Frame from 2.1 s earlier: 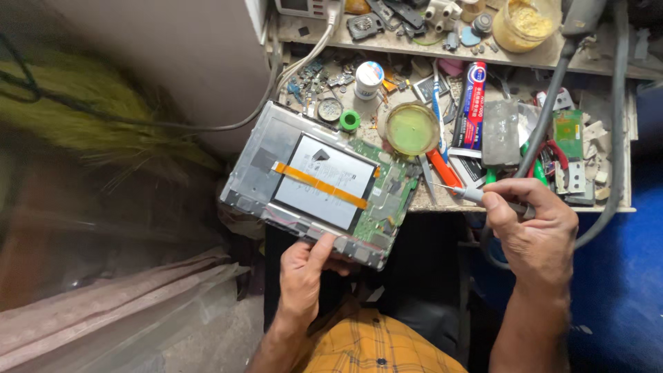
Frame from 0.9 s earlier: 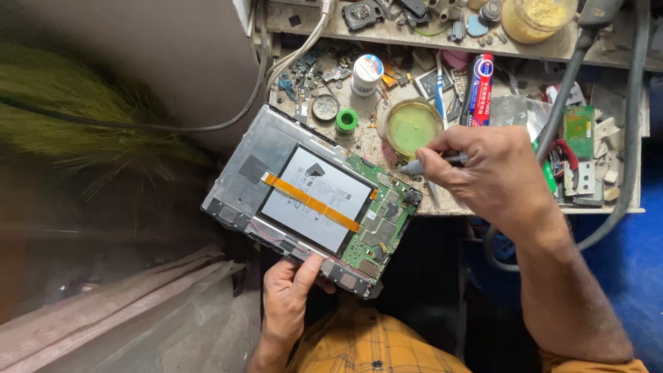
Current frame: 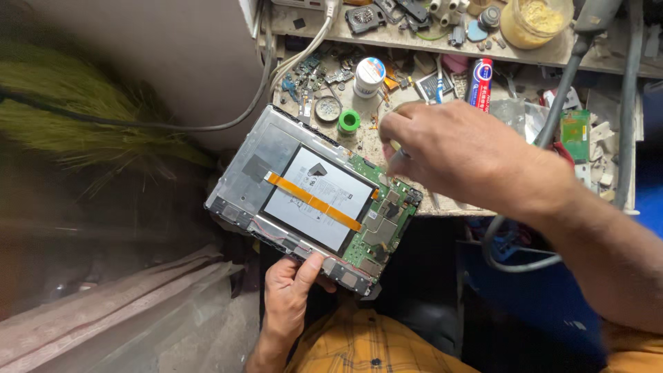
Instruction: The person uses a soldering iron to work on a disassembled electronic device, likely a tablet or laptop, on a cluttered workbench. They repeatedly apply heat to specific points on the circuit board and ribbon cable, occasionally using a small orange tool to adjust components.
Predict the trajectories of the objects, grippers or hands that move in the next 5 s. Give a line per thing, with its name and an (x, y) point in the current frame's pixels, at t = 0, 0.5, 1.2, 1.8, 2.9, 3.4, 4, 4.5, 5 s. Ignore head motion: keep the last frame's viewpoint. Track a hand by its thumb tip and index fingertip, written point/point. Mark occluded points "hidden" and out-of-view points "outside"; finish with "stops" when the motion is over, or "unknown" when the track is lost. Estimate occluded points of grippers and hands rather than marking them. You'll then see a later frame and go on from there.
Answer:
grey precision screwdriver: (400, 160) (398, 156) (396, 153) (389, 148) (457, 125) (463, 127) (472, 156) (462, 183) (452, 186)
left hand: (317, 258)/(329, 256) (317, 257)/(330, 258) (317, 257)/(330, 259) (316, 257)/(328, 257) (319, 257)/(332, 260) (306, 263)/(327, 265) (274, 275)/(269, 263) (392, 207)/(394, 177) (398, 203)/(403, 193)
right hand: (378, 168)/(386, 143) (377, 162)/(389, 151) (372, 158)/(377, 128) (389, 166)/(395, 143) (447, 139)/(451, 116) (453, 134)/(457, 119) (477, 149)/(472, 146) (470, 169)/(462, 175) (459, 171)/(451, 177)

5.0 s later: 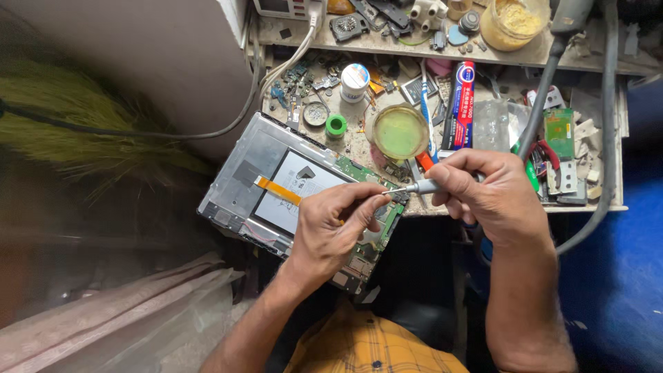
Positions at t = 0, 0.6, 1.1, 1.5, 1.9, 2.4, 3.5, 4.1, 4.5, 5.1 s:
grey precision screwdriver: (435, 184) (425, 197) (424, 197) (421, 199) (417, 188) (383, 145) (368, 143) (355, 145) (342, 140) hidden
left hand: (381, 202)/(385, 192) (370, 213)/(374, 201) (367, 216)/(371, 204) (369, 216)/(372, 205) (332, 213)/(335, 190) (259, 253)/(247, 245) (274, 258)/(253, 248) stops
right hand: (440, 169)/(434, 176) (423, 200)/(422, 189) (425, 200)/(422, 191) (421, 208)/(419, 194) (416, 193)/(415, 181) (363, 158)/(367, 148) (353, 157)/(357, 145) (340, 156)/(338, 129) (336, 155)/(336, 130) (339, 153)/(341, 123)

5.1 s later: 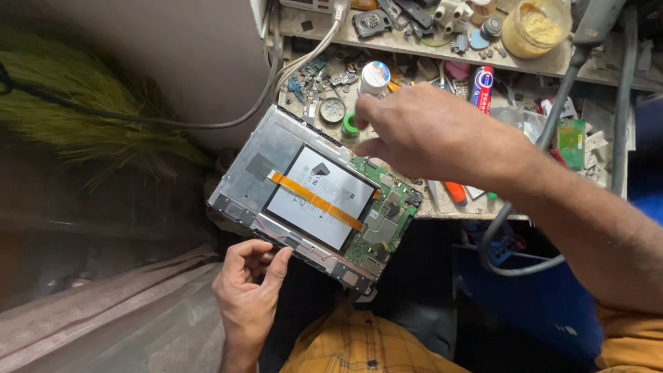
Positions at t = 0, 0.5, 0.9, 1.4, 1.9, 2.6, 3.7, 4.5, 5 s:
grey precision screwdriver: hidden hidden hidden hidden (441, 121) (458, 254) (413, 254) (401, 261) (402, 258)
left hand: (287, 253)/(269, 246) (286, 252)/(269, 245) (287, 252)/(270, 246) (287, 252)/(270, 244) (282, 254)/(266, 244) (263, 253)/(249, 247) (291, 259)/(279, 252) (306, 264)/(286, 253) (358, 315)/(359, 252)
right hand: (365, 152)/(366, 120) (367, 152)/(380, 140) (368, 160)/(359, 130) (358, 162)/(356, 128) (445, 140)/(439, 94) (462, 262)/(450, 243) (384, 248)/(390, 242) (379, 251)/(389, 246) (379, 252)/(386, 245)

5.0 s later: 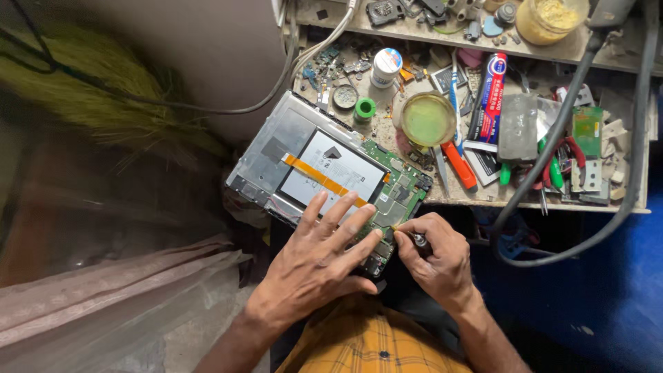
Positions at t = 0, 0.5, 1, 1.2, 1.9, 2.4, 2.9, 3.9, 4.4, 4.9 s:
grey precision screwdriver: (420, 240) (420, 242) (414, 251) (417, 248) (447, 227) (432, 233) (445, 223) (444, 228) stops
left hand: (375, 293)/(377, 232) (357, 253)/(381, 228) (358, 253)/(381, 227) (357, 252)/(382, 227) (361, 250)/(394, 223) (362, 251)/(392, 224) (359, 251)/(395, 222) (348, 145)/(338, 148) (350, 153)/(342, 148) (345, 141)/(337, 139)
right hand: (397, 235)/(404, 228) (399, 237)/(407, 230) (401, 248)/(403, 237) (401, 242)/(405, 234) (419, 220)/(425, 216) (403, 233)/(417, 221) (412, 214)/(422, 213) (424, 220)/(415, 224) (421, 222)/(412, 224) (419, 222)/(411, 223)

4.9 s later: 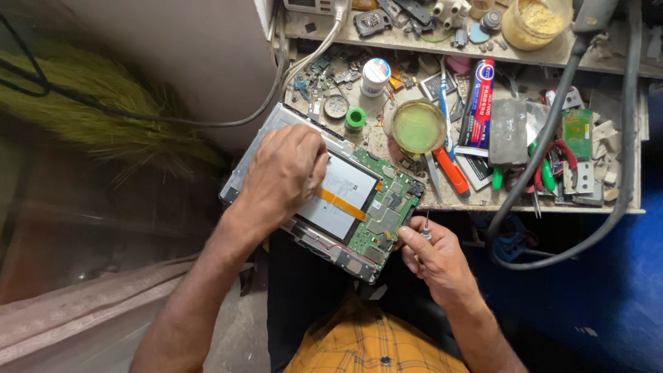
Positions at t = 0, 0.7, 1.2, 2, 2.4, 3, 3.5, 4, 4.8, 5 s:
left hand: (326, 155)/(318, 153) (353, 174)/(356, 159) (348, 174)/(353, 164) (352, 147)/(351, 147) (353, 151)/(350, 150) (360, 159)/(356, 152) (359, 161)/(357, 144) (360, 177)/(354, 144) (365, 181)/(359, 152) (367, 181)/(358, 153)

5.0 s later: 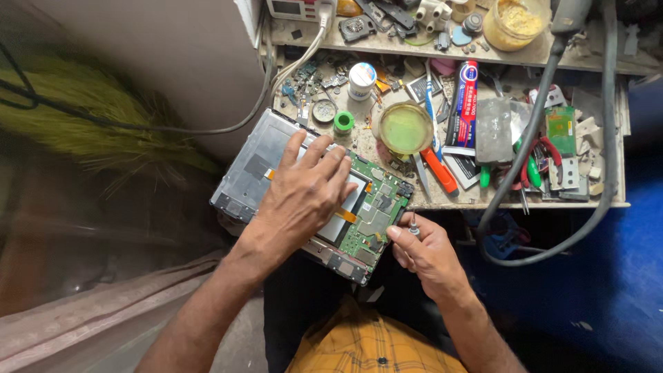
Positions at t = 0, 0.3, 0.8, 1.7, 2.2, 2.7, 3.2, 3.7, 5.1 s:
opened tablet with exposed battery and circuit board: (312, 198) (314, 198) (313, 198) (309, 191) (309, 191) (309, 191) (309, 191) (307, 195) (229, 221)
grey precision screwdriver: (414, 231) (415, 232) (415, 231) (441, 134) (433, 146) (444, 155) stops
orange utility knife: (438, 171) (438, 171) (438, 171) (438, 171) (438, 171) (438, 171) (438, 171) (450, 166) (481, 209)
left hand: (355, 186)/(345, 159) (359, 184)/(348, 155) (349, 189)/(339, 153) (276, 280)/(268, 264) (282, 279)/(276, 265) (302, 275)/(295, 259) (327, 263)/(343, 242) (340, 243)/(361, 219) (247, 273)/(265, 219)
right hand: (392, 230)/(386, 230) (394, 231)/(387, 228) (394, 231)/(387, 230) (447, 143)/(445, 114) (438, 152)/(441, 134) (422, 236)/(417, 230) (414, 224)/(417, 221) (446, 182)/(455, 173) (495, 215)/(496, 210)

